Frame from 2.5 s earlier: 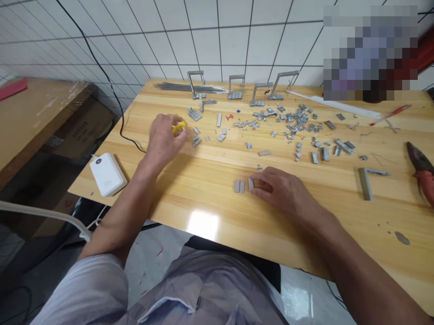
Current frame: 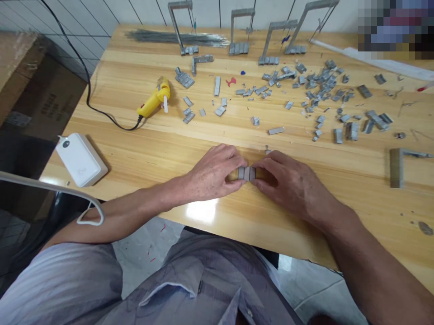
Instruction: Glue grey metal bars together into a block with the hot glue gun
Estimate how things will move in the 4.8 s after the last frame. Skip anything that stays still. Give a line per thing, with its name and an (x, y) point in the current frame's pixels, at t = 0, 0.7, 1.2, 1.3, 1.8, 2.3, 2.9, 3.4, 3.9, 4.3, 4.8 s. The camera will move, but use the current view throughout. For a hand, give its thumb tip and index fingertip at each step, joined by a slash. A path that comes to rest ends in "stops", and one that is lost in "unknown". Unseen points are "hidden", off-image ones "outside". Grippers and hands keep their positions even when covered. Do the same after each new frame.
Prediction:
single grey metal bar: (252, 173) (253, 174) (256, 170) (258, 168) (272, 163) (277, 165) (269, 161) (258, 166) (250, 169) stops
joined pair of grey metal bars: (244, 173) (243, 173) (242, 173) (243, 173) (242, 173) (242, 176) (241, 173) (240, 166) (240, 169) stops
left hand: (240, 177)/(243, 170) (239, 177)/(243, 170) (243, 180)/(244, 168) (243, 180)/(245, 167) (247, 176)/(248, 161) (247, 170)/(253, 155) (242, 178)/(247, 170) (243, 173)/(246, 162) (241, 175)/(244, 165) stops
right hand: (259, 176)/(253, 172) (261, 176)/(256, 174) (262, 174)/(254, 166) (263, 173)/(256, 165) (274, 175)/(269, 162) (279, 175)/(270, 159) (271, 171)/(269, 160) (263, 171)/(260, 163) (256, 172)/(251, 165) stops

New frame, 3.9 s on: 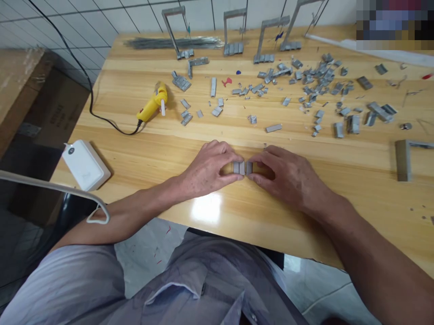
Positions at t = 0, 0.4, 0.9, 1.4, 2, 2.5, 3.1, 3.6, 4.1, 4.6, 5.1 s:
left hand: (241, 174)/(243, 164) (240, 174)/(242, 164) (241, 174)/(242, 164) (241, 173)/(242, 164) (241, 173)/(243, 162) (241, 171)/(243, 158) (247, 177)/(246, 163) stops
right hand: (255, 171)/(249, 164) (253, 171)/(248, 165) (255, 170)/(249, 163) (260, 166)/(253, 160) (261, 168)/(254, 161) (262, 167)/(253, 158) (253, 171)/(252, 177) (255, 172)/(253, 179) stops

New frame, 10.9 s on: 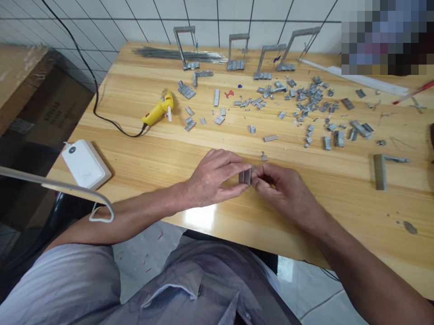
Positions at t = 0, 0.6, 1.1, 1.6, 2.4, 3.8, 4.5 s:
joined pair of grey metal bars: (245, 177) (245, 178) (245, 176) (244, 173) (237, 170) hidden hidden
left hand: (247, 181)/(252, 169) (246, 182)/(253, 169) (245, 180)/(253, 168) (247, 178)/(251, 166) (239, 175)/(241, 166) (243, 176)/(247, 164) (247, 181)/(248, 173)
right hand: (255, 181)/(256, 188) (257, 183)/(257, 188) (258, 182)/(258, 188) (260, 174)/(259, 182) (277, 168)/(267, 165) (253, 178)/(243, 174) (249, 185)/(242, 181)

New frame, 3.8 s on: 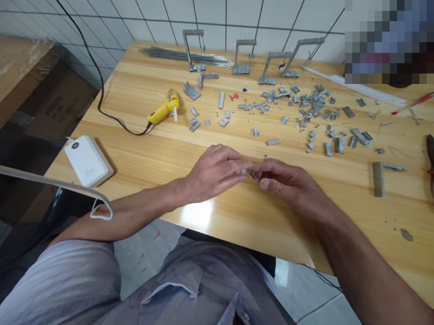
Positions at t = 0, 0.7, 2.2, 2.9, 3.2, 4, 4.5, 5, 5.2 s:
yellow hot glue gun: (164, 109) (164, 109) (165, 107) (222, 128) (223, 142) stops
single grey metal bar: (254, 176) (253, 182) (263, 161) (274, 153) (271, 155) (267, 158) stops
left hand: (247, 178)/(251, 166) (251, 184)/(253, 176) (161, 117)/(158, 102) (226, 147)/(207, 157) (227, 158)/(215, 165) (225, 159)/(214, 166) (226, 159)/(213, 166) (226, 159)/(221, 163) (226, 159)/(217, 165)
right hand: (257, 181)/(247, 176) (253, 187)/(246, 183) (263, 167)/(262, 163) (276, 159)/(272, 150) (272, 162)/(266, 153) (269, 166)/(267, 155) stops

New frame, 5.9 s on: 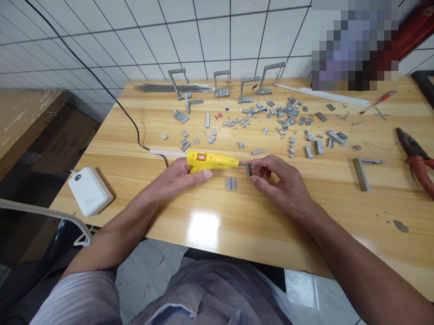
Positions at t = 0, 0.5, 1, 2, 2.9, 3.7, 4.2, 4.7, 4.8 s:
single grey metal bar: (249, 170) (249, 170) (248, 170) (250, 168) (249, 168) (248, 170) (248, 170) (245, 175) (242, 182)
left hand: (213, 174)/(208, 181) (213, 175)/(206, 181) (213, 174)/(208, 180) (212, 182)/(208, 183) (211, 181)/(209, 180) (213, 174)/(204, 182) (212, 174)/(203, 182) (209, 169)/(207, 168) (209, 172)/(211, 164)
right hand: (253, 176)/(248, 167) (252, 176)/(248, 168) (252, 176)/(247, 168) (252, 174)/(248, 166) (252, 175)/(247, 166) (251, 177)/(247, 169) (250, 177)/(247, 169) (248, 180)/(244, 172) (247, 185)/(240, 177)

